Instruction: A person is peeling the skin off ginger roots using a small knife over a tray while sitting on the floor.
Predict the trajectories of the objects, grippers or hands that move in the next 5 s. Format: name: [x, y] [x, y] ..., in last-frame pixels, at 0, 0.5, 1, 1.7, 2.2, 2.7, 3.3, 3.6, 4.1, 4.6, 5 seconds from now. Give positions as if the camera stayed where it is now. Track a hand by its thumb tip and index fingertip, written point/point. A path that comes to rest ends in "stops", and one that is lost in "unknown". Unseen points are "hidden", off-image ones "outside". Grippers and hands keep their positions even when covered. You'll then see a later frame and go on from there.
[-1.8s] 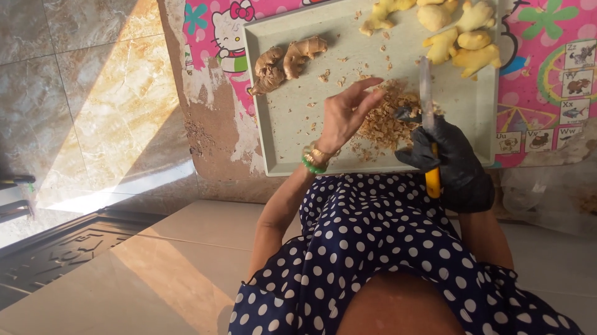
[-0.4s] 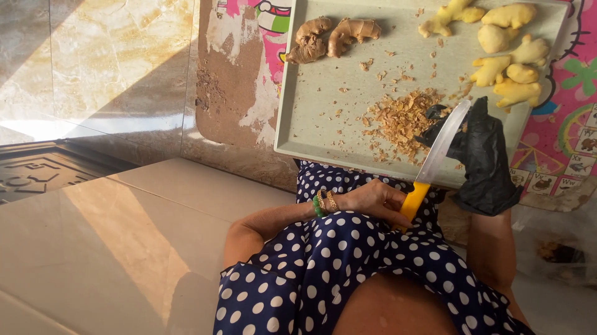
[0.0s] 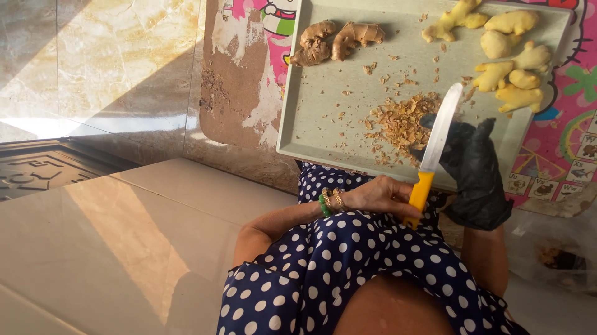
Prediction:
small knife with yellow handle: [431, 158] [456, 145] [455, 148] [456, 143] [440, 147] [430, 157] [425, 152] [425, 147] [425, 144] [446, 142] [428, 170]
knobby ginger root piece: [311, 53] [311, 53] [315, 49] [390, 104] [395, 113] [402, 112] [404, 119] [402, 117] [397, 120] [408, 125] [409, 117]
left hand: [410, 217]/[416, 212] [365, 96]/[364, 74] [331, 54]/[329, 40] [378, 98]/[390, 75] [380, 112]/[397, 91] [382, 113]/[395, 86] [390, 115]/[399, 94] [394, 118]/[398, 93] [401, 124]/[393, 88] [400, 127]/[399, 84] [402, 121]/[407, 82]
right hand: [494, 122]/[434, 124] [446, 141]/[446, 149] [473, 128]/[431, 138] [458, 136]/[435, 122] [444, 141]/[431, 157] [406, 145]/[428, 127] [408, 152]/[428, 112] [405, 145]/[435, 117] [423, 155]/[427, 119] [443, 142]/[437, 119] [427, 169]/[424, 151]

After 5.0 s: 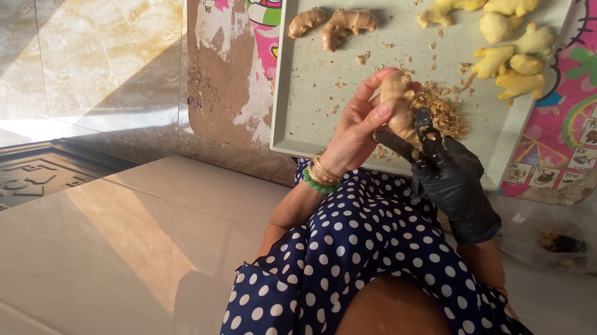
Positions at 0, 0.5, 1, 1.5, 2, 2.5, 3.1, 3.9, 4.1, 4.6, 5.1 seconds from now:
small knife with yellow handle: [420, 160] [421, 146] [449, 151] [424, 151] [423, 156] [422, 155] [417, 149] [425, 149] [421, 156] [420, 152] [420, 146]
left hand: [391, 111]/[395, 69] [387, 115]/[388, 73] [386, 105]/[395, 69] [390, 107]/[400, 73] [388, 107]/[404, 77] [388, 106]/[403, 75] [385, 109]/[396, 74] [389, 112]/[402, 83] [394, 116]/[398, 71] [393, 121]/[396, 70] [397, 123]/[399, 73]
right hand: [419, 159]/[415, 140] [421, 143]/[422, 122] [448, 153]/[438, 115] [427, 154]/[421, 131] [425, 160]/[418, 148] [424, 159]/[417, 143] [417, 154]/[414, 137] [427, 155]/[426, 129] [420, 162]/[416, 140] [419, 161]/[414, 139] [419, 154]/[418, 141]

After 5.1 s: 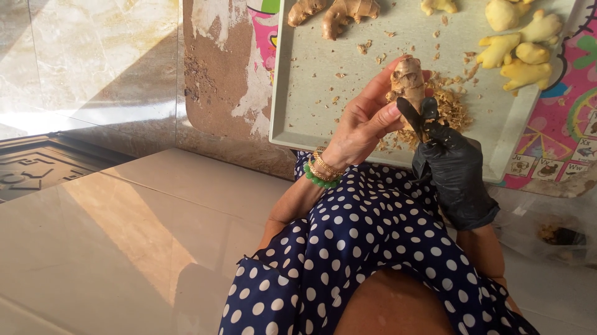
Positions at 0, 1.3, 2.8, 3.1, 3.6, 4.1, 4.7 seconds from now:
small knife with yellow handle: [424, 136] [424, 141] [421, 138] [427, 122] [425, 143] [422, 141] [422, 138]
left hand: [401, 110]/[404, 58] [400, 98]/[403, 48] [400, 106]/[403, 51] [402, 104]/[401, 52] [398, 97]/[401, 47] [390, 91]/[395, 48] [391, 92]/[393, 46]
right hand: [423, 144]/[422, 131] [425, 148]/[418, 125] [429, 148]/[429, 110] [427, 127]/[426, 106] [425, 147]/[434, 106] [421, 151]/[418, 123] [423, 148]/[420, 115]

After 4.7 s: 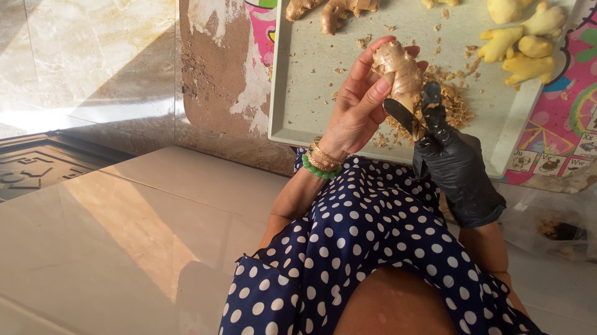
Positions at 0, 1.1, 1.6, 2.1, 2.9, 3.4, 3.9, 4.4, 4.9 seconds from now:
small knife with yellow handle: [422, 133] [450, 119] [423, 125] [440, 117] [425, 105] [430, 128] [425, 129] [422, 107] [448, 120]
knobby ginger root piece: [402, 76] [414, 87] [409, 80] [411, 83] [407, 81] [412, 86] [414, 86] [405, 83] [404, 82]
left hand: [389, 87]/[390, 38] [400, 94]/[407, 47] [399, 95]/[401, 45] [397, 89]/[401, 42] [402, 96]/[398, 44] [401, 92]/[410, 47] [402, 93]/[413, 48] [395, 100]/[396, 49] [389, 84]/[405, 49]
right hand: [423, 143]/[420, 109] [441, 113]/[444, 80] [428, 135]/[425, 110] [442, 120]/[433, 110] [416, 113]/[429, 95] [434, 129]/[430, 122] [419, 134]/[419, 113] [422, 115]/[428, 101] [446, 120]/[447, 100]

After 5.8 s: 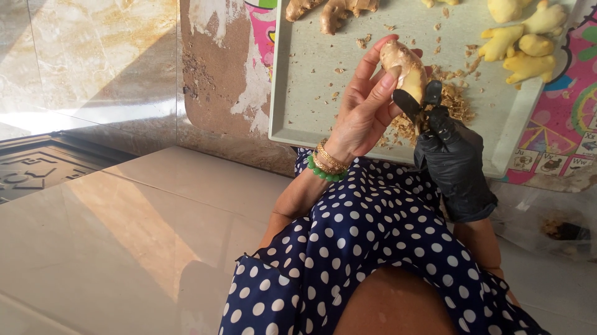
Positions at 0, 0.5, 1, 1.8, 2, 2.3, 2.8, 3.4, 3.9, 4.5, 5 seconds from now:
small knife with yellow handle: [423, 125] [424, 120] [431, 127] [422, 123] [423, 109] [425, 128] [423, 117] [426, 125] [426, 120] [425, 111] [445, 121]
knobby ginger root piece: [406, 73] [406, 73] [410, 79] [407, 77] [405, 75] [408, 77] [407, 77] [410, 81] [409, 81] [406, 82] [411, 88]
left hand: [392, 82]/[392, 38] [394, 81]/[394, 37] [398, 84]/[404, 37] [393, 82]/[400, 44] [391, 85]/[396, 44] [394, 79]/[404, 43] [395, 83]/[401, 40] [401, 92]/[405, 36] [402, 97]/[401, 38] [404, 94]/[398, 37] [400, 94]/[404, 46]
right hand: [423, 130]/[422, 119] [421, 123]/[423, 101] [429, 128]/[433, 92] [424, 132]/[424, 99] [427, 121]/[425, 101] [427, 133]/[430, 92] [422, 120]/[421, 107] [428, 130]/[426, 113] [427, 125]/[433, 98] [422, 114]/[428, 96] [440, 116]/[441, 76]

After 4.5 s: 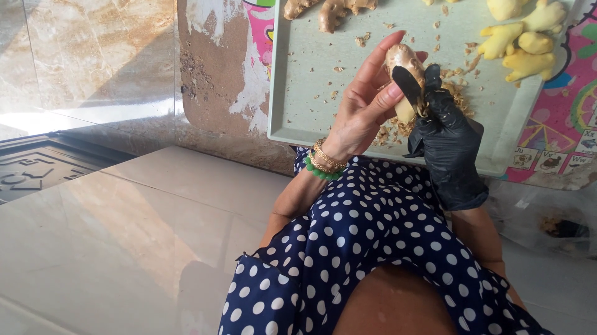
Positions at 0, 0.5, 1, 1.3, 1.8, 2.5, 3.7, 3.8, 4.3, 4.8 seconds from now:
small knife with yellow handle: [424, 110] [444, 119] [426, 114] [431, 108] [422, 116] [435, 120] [428, 116] [428, 117] [450, 112] [415, 128]
left hand: [402, 92]/[396, 35] [398, 93]/[402, 44] [403, 100]/[407, 45] [408, 99]/[408, 47] [405, 96]/[408, 47] [405, 96]/[409, 50] [401, 90]/[413, 50] [400, 90]/[413, 49] [396, 85]/[415, 47] [390, 80]/[400, 37]
right hand: [421, 112]/[426, 94] [438, 115]/[440, 75] [432, 126]/[431, 92] [431, 113]/[428, 97] [433, 126]/[430, 93] [429, 136]/[434, 92] [430, 124]/[434, 97] [428, 130]/[428, 100] [452, 113]/[452, 64] [418, 136]/[417, 110]

